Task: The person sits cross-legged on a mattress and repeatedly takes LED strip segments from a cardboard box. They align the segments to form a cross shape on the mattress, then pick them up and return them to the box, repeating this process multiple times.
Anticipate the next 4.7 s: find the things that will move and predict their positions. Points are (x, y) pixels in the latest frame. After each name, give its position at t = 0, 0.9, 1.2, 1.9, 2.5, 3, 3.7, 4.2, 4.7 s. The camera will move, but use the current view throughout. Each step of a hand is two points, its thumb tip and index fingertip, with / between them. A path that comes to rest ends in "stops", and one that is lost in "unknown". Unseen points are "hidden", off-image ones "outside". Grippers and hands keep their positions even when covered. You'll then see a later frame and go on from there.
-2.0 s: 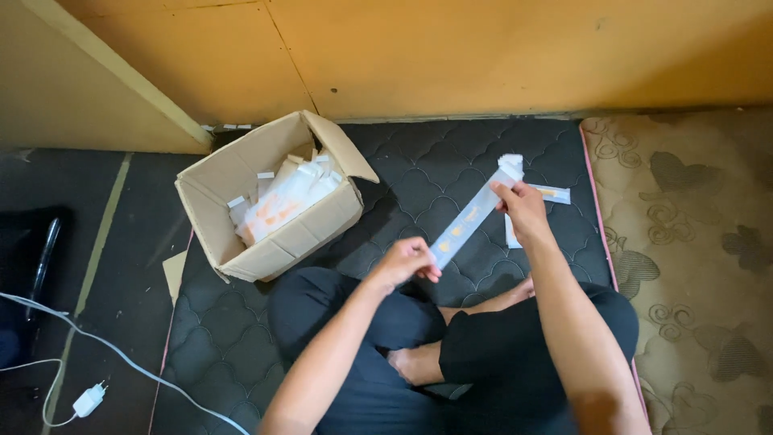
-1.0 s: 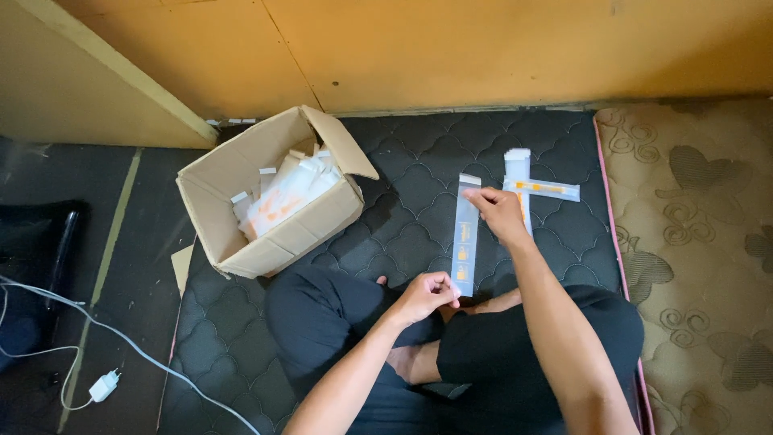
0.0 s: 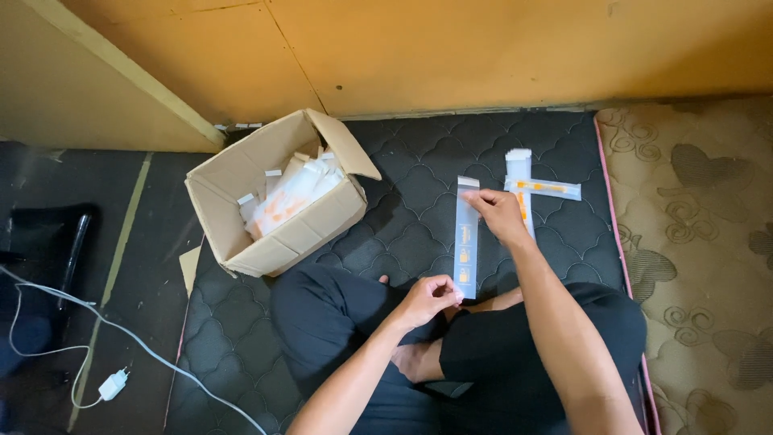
translucent plastic sleeve with orange print: (466, 238) (454, 194) (455, 203) (454, 209) (456, 210) (458, 208) (472, 187) (467, 205) (468, 207)
left hand: (463, 298)/(459, 300) (450, 165)/(456, 156) (452, 166)/(457, 156) (449, 166)/(450, 164) (450, 167)/(450, 163) (449, 165)/(450, 162) (413, 184)/(413, 183) (407, 207)/(409, 208) (407, 212)/(410, 209)
right hand: (464, 196)/(465, 199) (464, 232)/(455, 244) (453, 240)/(460, 254) (453, 242)/(461, 254) (453, 243)/(460, 254) (455, 240)/(462, 252) (523, 190)/(525, 195) (519, 200)/(521, 210) (519, 203)/(521, 211)

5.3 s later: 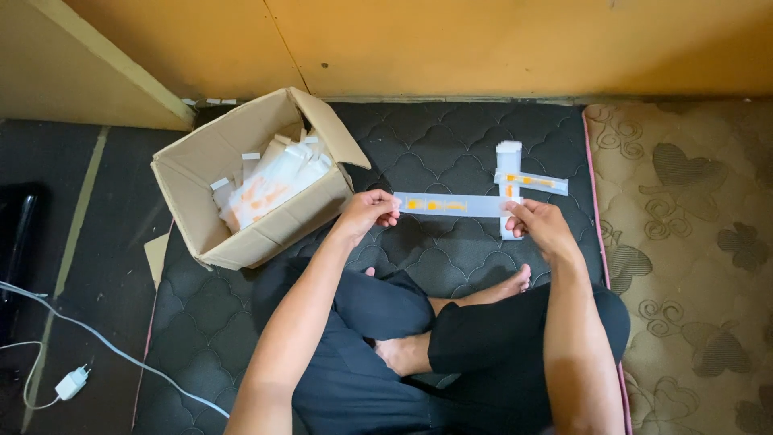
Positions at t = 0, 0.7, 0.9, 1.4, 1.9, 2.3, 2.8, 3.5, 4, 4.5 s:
left hand: (395, 206)/(398, 201) (395, 192)/(398, 187) (396, 190)/(397, 183) (395, 194)/(395, 182) (394, 193)/(397, 189) (400, 199)/(402, 191) stops
right hand: (507, 204)/(504, 210) (516, 203)/(509, 199) (514, 200)/(510, 197) (511, 206)/(516, 196) (511, 208)/(514, 205) (514, 206)/(515, 202) (514, 207)/(516, 202) (489, 217)/(483, 218) (405, 205)/(400, 220) (482, 201)/(481, 209)

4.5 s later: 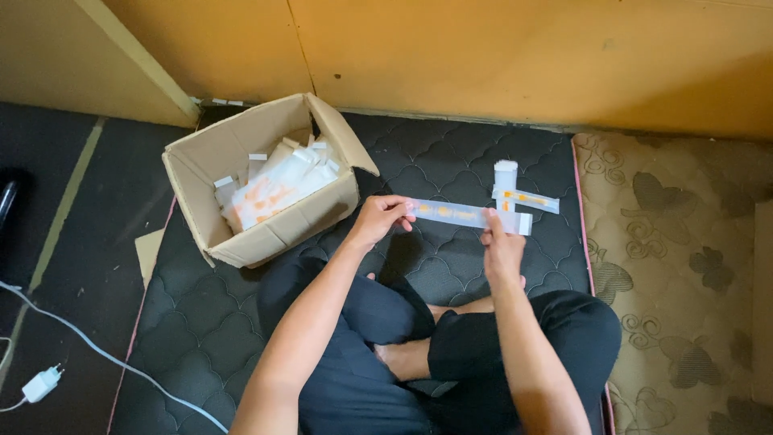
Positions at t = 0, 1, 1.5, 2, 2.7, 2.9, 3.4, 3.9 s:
right hand: (491, 211)/(489, 219) (507, 212)/(501, 221) (507, 213)/(501, 218) (529, 214)/(508, 213) (499, 222)/(510, 212) (498, 223)/(507, 216) (499, 221)/(505, 222) (430, 216)/(424, 227)

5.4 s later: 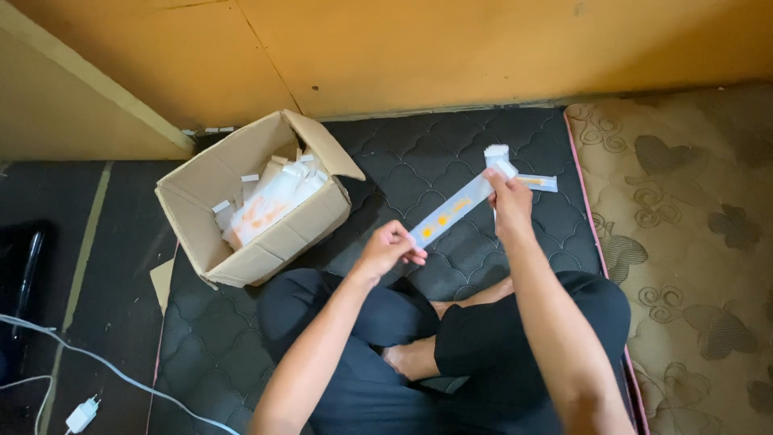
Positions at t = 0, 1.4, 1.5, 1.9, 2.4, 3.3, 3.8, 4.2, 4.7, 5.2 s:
translucent plastic sleeve with orange print: (459, 205) (454, 219) (455, 218) (453, 208) (462, 222) (477, 204) (489, 197) (491, 199) (493, 196) (492, 207)
narrow white packet with orange print: (530, 182) (530, 182) (530, 182) (530, 182) (530, 182) (508, 180) (516, 176) (508, 182) (505, 185) (535, 182)
left hand: (412, 243)/(411, 239) (452, 278)/(449, 272) (450, 275)/(447, 267) (450, 224)/(449, 210) (455, 220)/(453, 192) (473, 212)/(466, 177) (483, 197)/(480, 167) (488, 202)/(479, 168) (489, 199)/(479, 167) (444, 210)/(441, 190)
right hand: (488, 171)/(489, 180) (441, 172)/(445, 178) (442, 174)/(445, 180) (443, 180)/(446, 187) (468, 177)/(468, 187) (521, 184)/(515, 176) (523, 189)/(523, 175) (518, 190)/(513, 178) (518, 186)/(508, 178) (499, 187)/(500, 162)

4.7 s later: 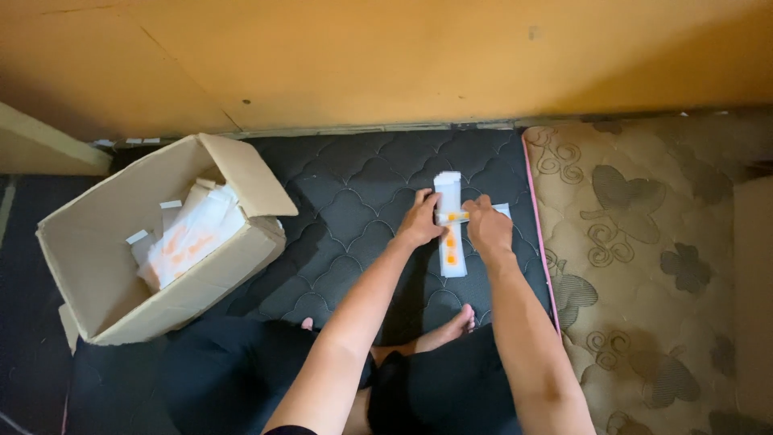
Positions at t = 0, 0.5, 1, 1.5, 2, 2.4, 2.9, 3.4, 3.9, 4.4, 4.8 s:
translucent plastic sleeve with orange print: (451, 230) (441, 244) stops
narrow white packet with orange print: (465, 215) (492, 220) (474, 229) stops
translucent plastic sleeve with orange print: hidden hidden hidden hidden (194, 235) (199, 237) (207, 223) (355, 255) (379, 254) (371, 252) (371, 251)
left hand: (447, 232)/(438, 196) (393, 251)/(393, 226) (208, 230)/(206, 229) (230, 276)/(229, 243) (222, 264)/(230, 260) (189, 256)/(198, 256) (165, 241)/(171, 233) (290, 253)/(293, 246) (316, 250)/(322, 238) (309, 254)/(321, 251) (309, 256)/(319, 254)
right hand: (478, 219)/(468, 210) (455, 224)/(457, 196) (225, 232)/(219, 215) (249, 257)/(240, 243) (255, 240)/(251, 239) (227, 230)/(232, 232) (244, 212)/(254, 203) (418, 259)/(417, 260) (440, 257)/(435, 257) (429, 252)/(421, 248) (430, 251)/(421, 247)

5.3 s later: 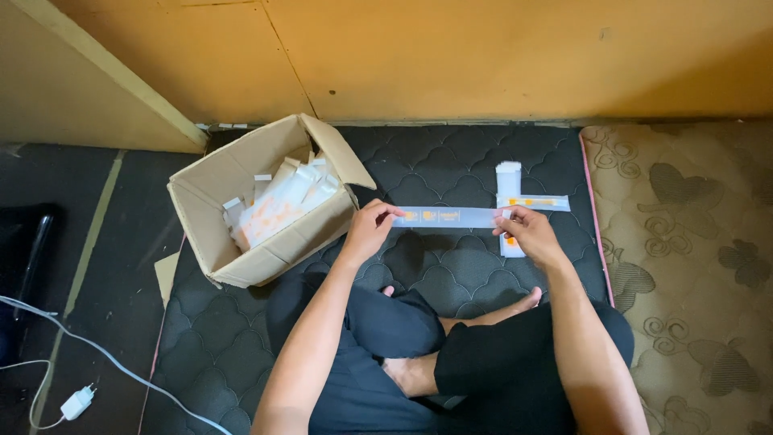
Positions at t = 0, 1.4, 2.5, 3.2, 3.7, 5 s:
right hand: (500, 223)/(496, 213) (502, 226)/(501, 216) (505, 224)/(507, 220) (507, 226)/(509, 224) (508, 219)/(505, 224) (490, 218)/(491, 232)

